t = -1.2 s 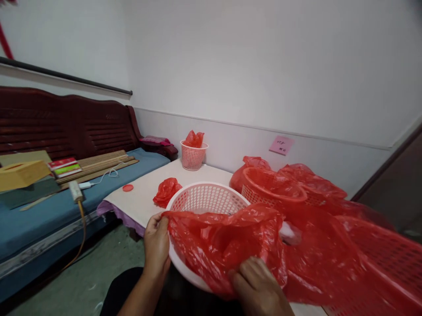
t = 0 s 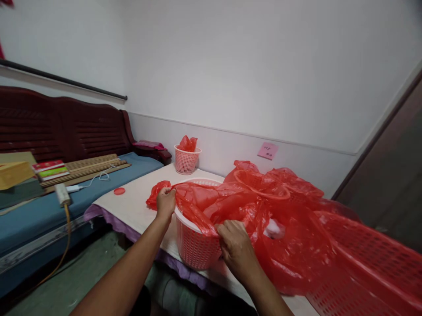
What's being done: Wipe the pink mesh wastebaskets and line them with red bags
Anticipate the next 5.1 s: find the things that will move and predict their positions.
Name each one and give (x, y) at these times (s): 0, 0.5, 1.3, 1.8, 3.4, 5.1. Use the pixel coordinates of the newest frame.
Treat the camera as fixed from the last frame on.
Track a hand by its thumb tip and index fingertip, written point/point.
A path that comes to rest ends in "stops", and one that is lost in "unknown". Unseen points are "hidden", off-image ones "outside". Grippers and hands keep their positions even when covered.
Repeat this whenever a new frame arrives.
pale pink mesh wastebasket: (200, 233) (199, 234) (205, 232) (206, 233) (207, 224) (201, 230)
red plastic liner bag: (221, 209) (218, 210) (218, 220) (218, 219) (215, 230) (202, 226)
left hand: (175, 185)/(175, 187) (173, 186)/(175, 191) (181, 217)/(180, 223) (202, 240)/(203, 241) (161, 209)/(157, 204) unknown
right hand: (221, 235)/(216, 237) (219, 237)/(213, 236) (217, 250)/(207, 244) (216, 248)/(208, 244) (215, 256)/(206, 252) (253, 212)/(248, 210)

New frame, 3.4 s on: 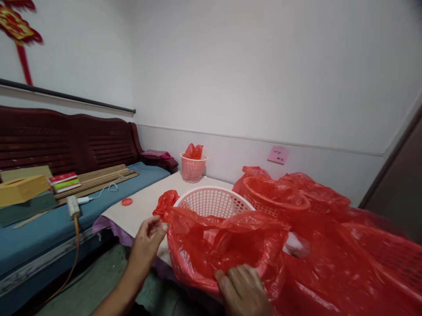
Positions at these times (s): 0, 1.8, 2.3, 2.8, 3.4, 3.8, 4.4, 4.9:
pale pink mesh wastebasket: (216, 241) (210, 248) (207, 251) (213, 253) (216, 254) (211, 253) (208, 258) (202, 256)
red plastic liner bag: (226, 248) (212, 243) (208, 245) (214, 248) (217, 249) (211, 249) (209, 253) (203, 251)
right hand: (227, 281)/(217, 275) (269, 227)/(263, 223) (270, 232)/(271, 239) (272, 232)/(270, 232) (265, 231)/(264, 236) (258, 230)/(257, 236) (251, 236)/(249, 242) (251, 234)/(250, 241)

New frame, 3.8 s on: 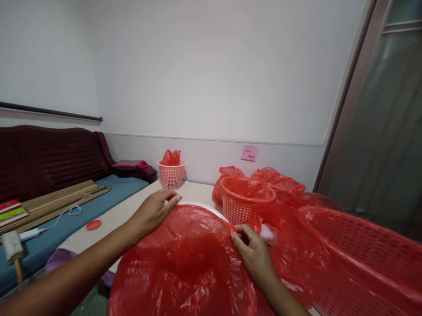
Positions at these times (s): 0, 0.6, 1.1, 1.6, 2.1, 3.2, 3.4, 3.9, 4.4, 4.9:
pale pink mesh wastebasket: (185, 268) (182, 274) (177, 273) (176, 273) (192, 263) (201, 255) (201, 251) (192, 249) (189, 249) (188, 248)
red plastic liner bag: (185, 263) (183, 268) (178, 266) (177, 267) (192, 257) (202, 247) (202, 243) (193, 232) (189, 230) (188, 226)
left hand: (180, 196)/(178, 204) (203, 207)/(196, 213) (196, 205)/(188, 208) (183, 201)/(175, 207) (159, 209)/(156, 222) (153, 234)/(158, 230) (148, 236)/(153, 240) (149, 236)/(149, 236) (146, 234)/(148, 229) (145, 231)/(150, 220)
right hand: (230, 232)/(231, 237) (224, 239)/(224, 245) (224, 237)/(224, 244) (226, 234)/(226, 240) (234, 229)/(234, 234) (236, 220)/(240, 228) (237, 219)/(242, 227) (229, 218)/(231, 222) (231, 222)/(231, 220) (234, 229)/(233, 233)

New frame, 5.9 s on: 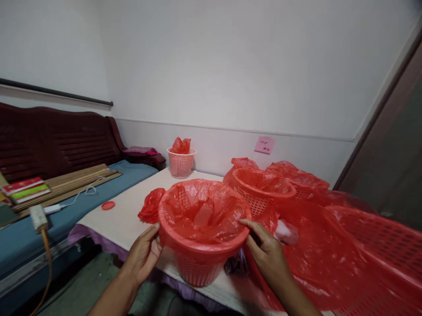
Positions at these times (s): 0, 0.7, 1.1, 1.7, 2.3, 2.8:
left hand: (163, 226)/(164, 220) (189, 257)/(182, 258) (174, 255)/(167, 260) (174, 256)/(173, 236) (169, 257)/(165, 237) (178, 258)/(178, 261)
right hand: (244, 232)/(237, 221) (243, 233)/(238, 222) (242, 234)/(238, 223) (254, 238)/(252, 224) (232, 255)/(222, 246) (233, 261)/(223, 252)

